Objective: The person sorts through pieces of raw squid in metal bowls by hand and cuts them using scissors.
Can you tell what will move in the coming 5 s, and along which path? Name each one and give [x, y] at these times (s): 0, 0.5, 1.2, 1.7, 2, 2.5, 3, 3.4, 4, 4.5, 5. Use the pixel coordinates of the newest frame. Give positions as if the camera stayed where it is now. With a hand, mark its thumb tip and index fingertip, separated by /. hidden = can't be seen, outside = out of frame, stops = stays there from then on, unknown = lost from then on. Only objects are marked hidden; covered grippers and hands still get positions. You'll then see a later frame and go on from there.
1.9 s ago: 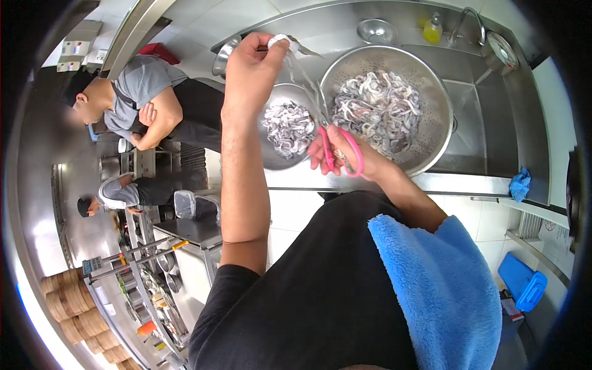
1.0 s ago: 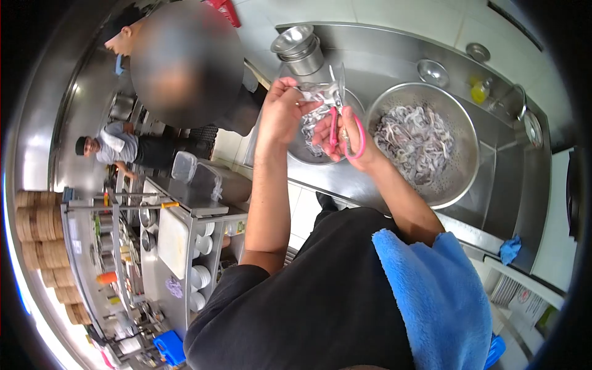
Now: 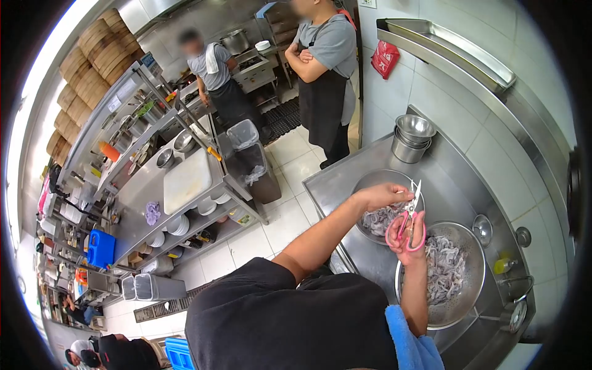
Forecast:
pink-handled scissors: [412, 215] [408, 216] [411, 213] [404, 200] [409, 200] [401, 221] [404, 215] [403, 217] [411, 219] stops
raw squid tentacle piece: [408, 199] [401, 199] [400, 200] [395, 200] [399, 195] [399, 186] [402, 192] [400, 192] [408, 198] stops
left hand: [413, 196]/[409, 204] [407, 200]/[402, 210] [390, 203]/[397, 188] [392, 200]/[396, 194] [389, 197]/[391, 195] [398, 181]/[392, 182] [403, 189]/[396, 195] [400, 194]/[400, 200] [410, 191]/[412, 206] [408, 192]/[409, 211] [410, 197]/[406, 205]
right hand: [425, 211]/[398, 226] [420, 213]/[398, 228] [401, 213]/[398, 216] [394, 205]/[394, 208] [399, 206]/[400, 210] [403, 220]/[382, 235] [406, 212]/[384, 225] [402, 215]/[388, 231] [413, 214]/[391, 230] [408, 211]/[391, 230] [422, 215]/[401, 229]

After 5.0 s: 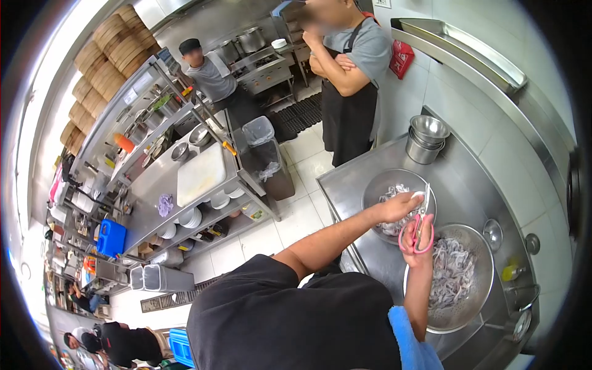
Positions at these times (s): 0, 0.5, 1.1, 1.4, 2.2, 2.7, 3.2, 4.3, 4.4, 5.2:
pink-handled scissors: [421, 218] [442, 225] [444, 208] [446, 208] [417, 228] [421, 227] [424, 223] [415, 233] [414, 232] [409, 222]
raw squid tentacle piece: [417, 197] [415, 206] [421, 199] [424, 202] [428, 187] [428, 187] [419, 193] [412, 205] [409, 207] [402, 205]
left hand: [422, 197]/[418, 204] [420, 210]/[416, 215] [421, 204]/[423, 200] [422, 200]/[426, 200] [430, 188]/[432, 189] [430, 186]/[435, 188] [426, 198]/[429, 184] [410, 203]/[417, 210] [409, 206]/[415, 213] [401, 208]/[402, 212]
right hand: [434, 215]/[412, 228] [456, 219]/[432, 227] [430, 206]/[428, 207] [433, 205]/[428, 207] [421, 227]/[397, 236] [425, 225]/[400, 235] [424, 221]/[404, 232] [415, 229]/[400, 251] [413, 229]/[399, 251] [409, 217]/[394, 236]

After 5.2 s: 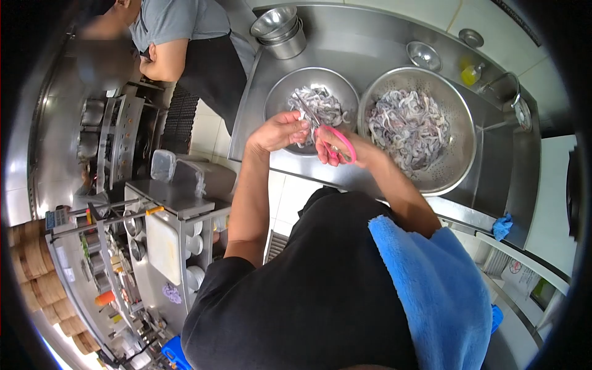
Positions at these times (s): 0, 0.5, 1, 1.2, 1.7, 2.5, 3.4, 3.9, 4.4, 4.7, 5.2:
pink-handled scissors: [324, 129] [318, 115] [476, 143] [482, 149] [484, 153] [473, 169] [469, 166] [469, 175] [456, 164] [417, 140] [375, 85]
raw squid tentacle piece: hidden hidden hidden hidden hidden hidden hidden [407, 106] [424, 73] [414, 44] [352, 49]
left hand: [306, 122]/[309, 124] [302, 124]/[303, 127] [344, 96]/[342, 79] [405, 108]/[409, 102] [430, 122]/[427, 119] [402, 117]/[404, 112] [399, 113]/[400, 108] [408, 105]/[408, 101] [425, 75]/[427, 67] [416, 43]/[412, 36] [347, 36]/[339, 39]
right hand: [319, 126]/[324, 155] [319, 107]/[319, 139] [483, 138]/[460, 147] [486, 146]/[464, 154] [488, 148]/[468, 158] [473, 163]/[452, 174] [466, 161]/[449, 173] [468, 169]/[448, 180] [457, 158]/[435, 172] [428, 135]/[395, 153] [387, 80]/[345, 101]

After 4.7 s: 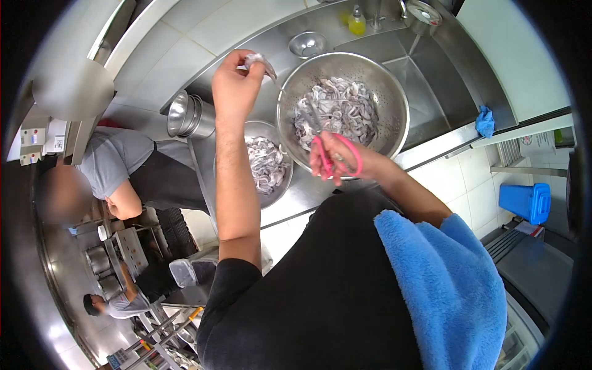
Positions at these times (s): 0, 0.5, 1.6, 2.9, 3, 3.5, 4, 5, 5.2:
pink-handled scissors: [324, 138] [253, 129] [227, 171] [245, 181] [245, 180] [245, 177] [249, 171] [256, 171] [258, 174]
raw squid tentacle piece: [260, 64] [218, 115] [214, 155] [220, 159] [219, 158] [217, 159] [224, 156] [242, 167] [240, 170]
left hand: [258, 62]/[255, 58] [207, 110]/[205, 116] [215, 159]/[223, 161] [216, 158]/[217, 155] [216, 158]/[218, 153] [215, 159]/[216, 150] [225, 155]/[222, 150] [240, 170]/[243, 168] [237, 174]/[239, 169]
right hand: [327, 126]/[316, 162] [254, 120]/[245, 157] [224, 162]/[240, 190] [238, 181]/[259, 202] [237, 179]/[258, 201] [237, 178]/[258, 199] [240, 180]/[260, 188] [251, 185]/[275, 175] [253, 187]/[278, 178]

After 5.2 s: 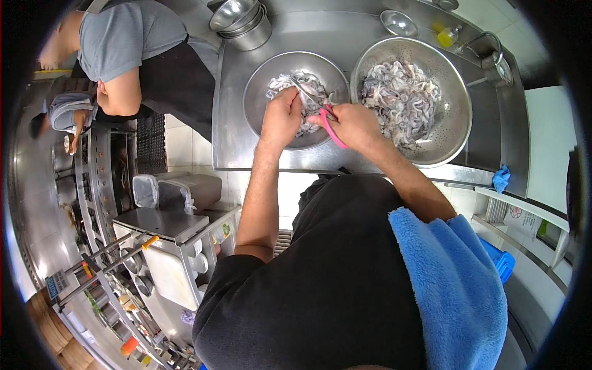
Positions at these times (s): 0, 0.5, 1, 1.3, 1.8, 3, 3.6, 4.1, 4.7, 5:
pink-handled scissors: [321, 110] [319, 113] [315, 112] [313, 112] [320, 113] [345, 113] [347, 96] [340, 101] [332, 107] [330, 112]
raw squid tentacle piece: [302, 96] [298, 100] [290, 96] [287, 95] [292, 95] [317, 70] [328, 78] [316, 86] [310, 95] [303, 91]
left hand: [298, 98]/[302, 94] [295, 106]/[299, 103] [284, 102]/[290, 92] [280, 98]/[286, 89] [285, 98]/[291, 89] [311, 60]/[321, 64] [320, 66]/[329, 68] [317, 87]/[326, 76] [310, 99]/[314, 102] [302, 94]/[305, 91]
right hand: [311, 122]/[337, 125] [308, 126]/[337, 128] [301, 123]/[330, 133] [298, 118]/[327, 138] [308, 113]/[329, 138] [348, 105]/[338, 143] [345, 93]/[337, 125] [336, 98]/[336, 135] [326, 103]/[335, 136] [324, 109]/[337, 140]

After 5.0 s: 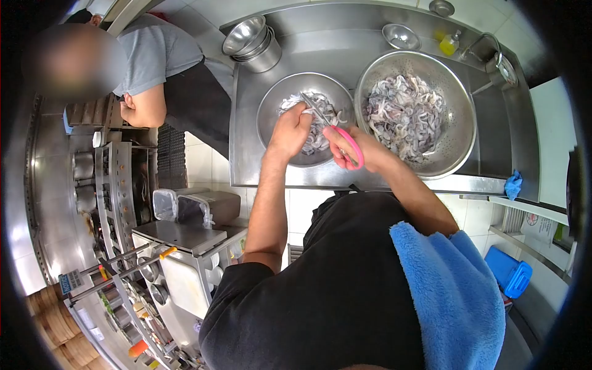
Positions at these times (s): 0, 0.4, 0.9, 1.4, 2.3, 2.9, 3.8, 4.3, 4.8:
pink-handled scissors: [332, 129] [334, 126] [359, 106] [457, 125] [461, 140] [450, 139] [373, 105] [345, 116] [328, 117]
raw squid tentacle piece: [308, 111] [312, 109] [309, 118] [323, 103] hidden hidden hidden hidden hidden
raw squid tentacle piece: hidden hidden hidden hidden [398, 106] [400, 86] [347, 78] [315, 91] [307, 96]
left hand: [307, 114]/[310, 111] [312, 113]/[312, 112] [308, 118]/[308, 115] [325, 106]/[323, 95] [396, 108]/[392, 106] [401, 75]/[403, 80] [331, 71]/[328, 71] [308, 100]/[311, 94] [295, 97]/[304, 95]
right hand: [325, 127]/[340, 155] [332, 118]/[341, 153] [364, 97]/[357, 137] [461, 118]/[446, 140] [461, 134]/[447, 158] [451, 136]/[436, 160] [376, 99]/[356, 131] [343, 110]/[335, 144] [325, 112]/[325, 146]

